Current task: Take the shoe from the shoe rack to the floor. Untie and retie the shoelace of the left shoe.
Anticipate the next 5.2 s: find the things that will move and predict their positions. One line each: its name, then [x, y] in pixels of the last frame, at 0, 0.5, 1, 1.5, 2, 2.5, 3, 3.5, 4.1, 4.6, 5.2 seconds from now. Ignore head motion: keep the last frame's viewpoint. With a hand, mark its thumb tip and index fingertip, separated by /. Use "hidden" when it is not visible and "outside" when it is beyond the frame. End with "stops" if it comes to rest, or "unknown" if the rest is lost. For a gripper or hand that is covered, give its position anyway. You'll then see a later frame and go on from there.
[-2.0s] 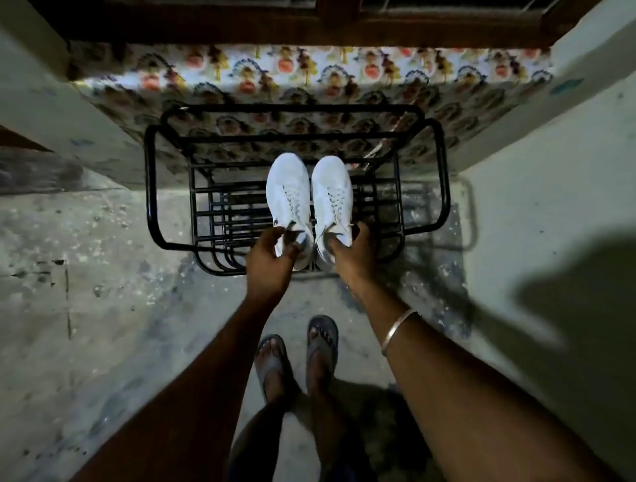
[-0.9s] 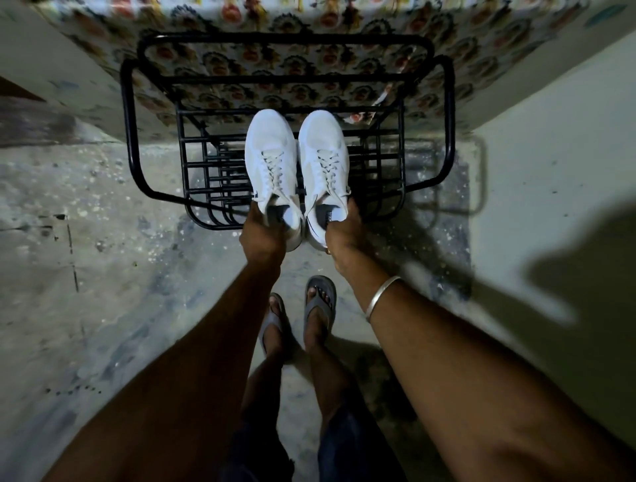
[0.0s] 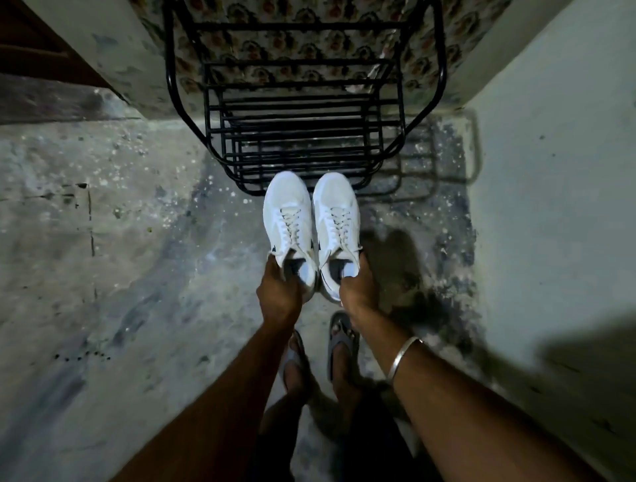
white sneaker: [290, 232] [293, 246] [294, 244] [296, 251] [289, 261] stops
white sneaker: [337, 233] [322, 243] [318, 242] [318, 249] [318, 255] stops
white shoelace: [290, 229] [292, 242] [294, 241] [294, 243] [293, 245] [290, 249] [284, 247] [289, 241] [293, 240] [288, 242] [287, 245]
white shoelace: [340, 229] [322, 244] [318, 247] [311, 277] stops
left hand: [296, 266]/[285, 249] [295, 261]/[291, 255] [296, 258]/[290, 254] [298, 263]/[286, 255] [293, 260]/[282, 255] [284, 255]/[276, 267] [287, 239]/[283, 245] [289, 257]/[286, 250] [290, 240]/[290, 246] [273, 237]/[270, 245] [291, 261]/[287, 257]
right hand: [341, 277]/[348, 250] [329, 264]/[329, 258] [320, 263]/[325, 251] [314, 261]/[330, 240] [298, 260]/[304, 250] [297, 250]/[297, 255] [288, 252]/[282, 251] [291, 241]/[286, 245] [291, 235]/[290, 242] [289, 245]/[289, 244] [287, 249]/[291, 245]

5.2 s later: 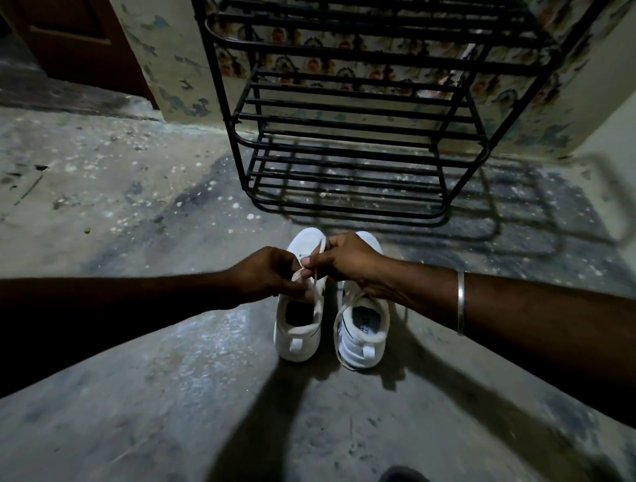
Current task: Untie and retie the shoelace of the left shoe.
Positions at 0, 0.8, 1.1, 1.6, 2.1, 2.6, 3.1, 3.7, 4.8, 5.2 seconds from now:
white shoelace: [304, 270] [305, 275] [304, 271] [302, 275] [301, 287] [302, 283] [301, 286] [302, 278] stops
left hand: [307, 295]/[299, 288] [307, 293]/[307, 281] [294, 286]/[287, 281] [260, 267]/[269, 274] [226, 304]/[226, 302] [263, 303]/[265, 309] [253, 305]/[249, 313] [297, 273]/[298, 268] [295, 275]/[302, 282] [291, 278]/[297, 274]
right hand: [304, 263]/[311, 265] [307, 262]/[313, 263] [307, 267]/[313, 269] [332, 261]/[328, 255] [337, 281]/[340, 263] [348, 304]/[348, 297] [323, 277]/[328, 284] [312, 270]/[307, 275] [302, 278]/[311, 274] [304, 283]/[317, 276]

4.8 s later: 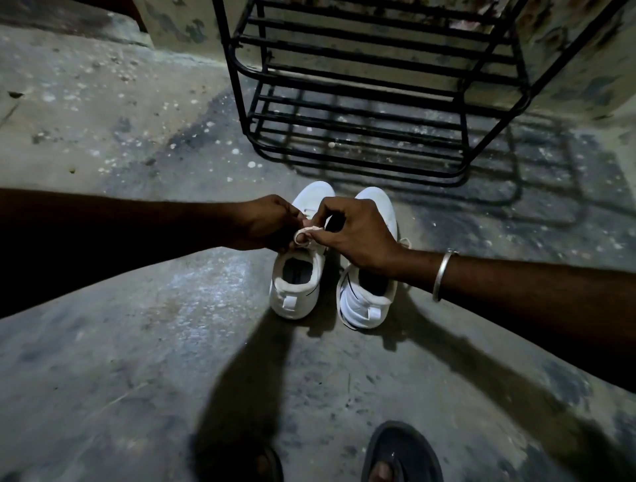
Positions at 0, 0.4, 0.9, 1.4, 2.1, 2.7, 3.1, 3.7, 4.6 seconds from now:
white shoelace: [305, 235] [305, 235] [308, 233] [308, 239] [304, 248] [307, 248] [305, 247] [306, 250] [281, 222]
left hand: [299, 230]/[307, 237] [295, 232]/[302, 228] [300, 246]/[297, 229] [297, 244]/[289, 243] [265, 245]/[269, 244] [266, 241]/[260, 247] [265, 245]/[260, 249] [276, 250]/[272, 253] [291, 260]/[280, 256]
right hand: [307, 233]/[318, 230] [309, 238]/[325, 232] [314, 235]/[322, 233] [313, 234]/[321, 232] [332, 248]/[327, 250] [344, 244]/[335, 246] [340, 244]/[331, 246] [333, 255]/[337, 260] [305, 263]/[324, 254]

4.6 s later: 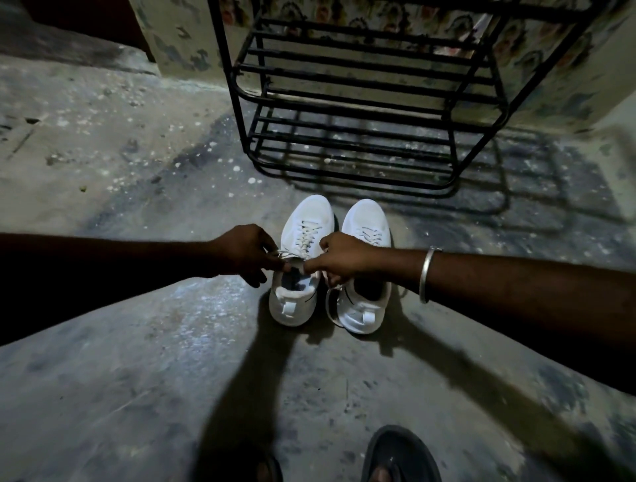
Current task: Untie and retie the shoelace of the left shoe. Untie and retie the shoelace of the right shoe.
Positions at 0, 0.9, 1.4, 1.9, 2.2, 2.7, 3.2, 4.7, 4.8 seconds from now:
white sneaker: [300, 258] [264, 247] [268, 251] [283, 256] stops
white shoelace: [371, 237] [371, 237] [371, 237] [379, 256] [383, 253] [385, 236] [393, 238] [380, 243] [382, 244]
left hand: [289, 268]/[279, 265] [247, 261]/[244, 269] [291, 252]/[289, 220] [357, 283]/[345, 267] [364, 241]/[352, 253] [386, 200]/[381, 204] [372, 256]/[380, 233] [362, 242]/[359, 226] [364, 250]/[367, 232]
right hand: [302, 270]/[320, 261] [271, 274]/[275, 255] [318, 216]/[322, 205] [383, 281]/[390, 268] [387, 257]/[398, 274] [374, 235]/[364, 231] [381, 220]/[368, 233] [380, 229]/[371, 232] [381, 230]/[373, 233]

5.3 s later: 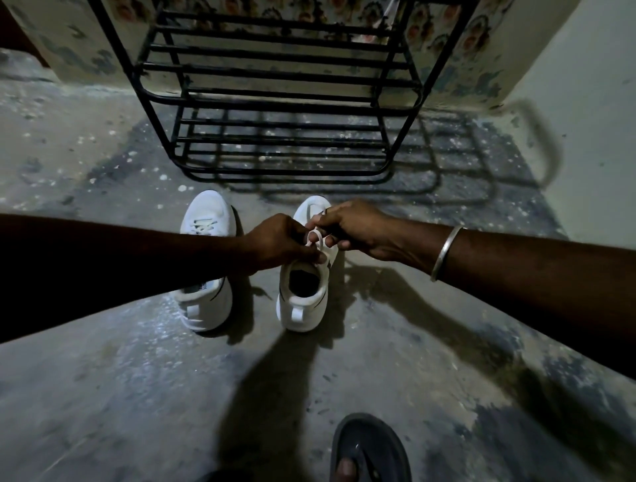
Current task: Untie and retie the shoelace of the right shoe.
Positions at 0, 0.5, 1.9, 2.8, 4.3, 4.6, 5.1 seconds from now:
white shoelace: [316, 237] [313, 240] [310, 256] [310, 256] [314, 247] [312, 251] [315, 245]
left hand: [324, 257]/[311, 256] [294, 246]/[300, 239] [253, 249]/[262, 234] [270, 264]/[269, 267] [312, 235]/[312, 238] stops
right hand: [320, 223]/[311, 229] [321, 227]/[315, 233] [338, 275]/[361, 279] [337, 261]/[329, 272] [321, 241]/[309, 238] [311, 245]/[317, 243] [314, 247]/[323, 239]

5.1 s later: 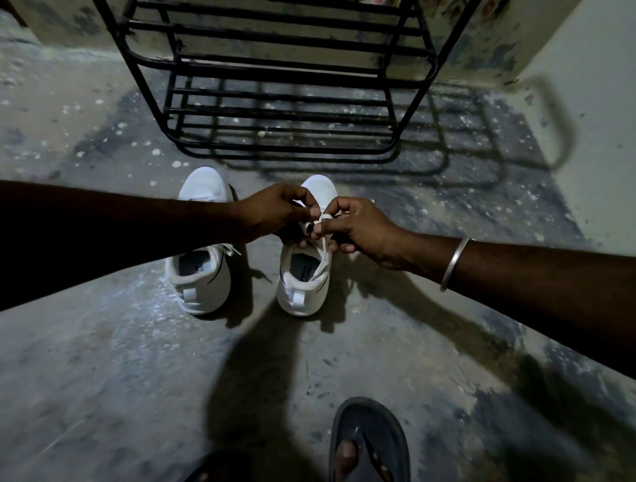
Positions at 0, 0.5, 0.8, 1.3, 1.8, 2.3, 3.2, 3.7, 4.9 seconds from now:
left hand: [317, 215]/[317, 217] [316, 212]/[317, 219] [318, 214]/[318, 223] [305, 218]/[313, 227] [304, 238]/[312, 210] [310, 239]/[306, 221] [308, 239]/[308, 230] [299, 237]/[319, 217] [302, 236]/[300, 235]
right hand: [317, 229]/[326, 221] [315, 231]/[328, 227] [321, 235]/[331, 223] [318, 230]/[312, 218] [314, 235]/[316, 246] [316, 231]/[315, 233] [322, 230]/[315, 234] stops

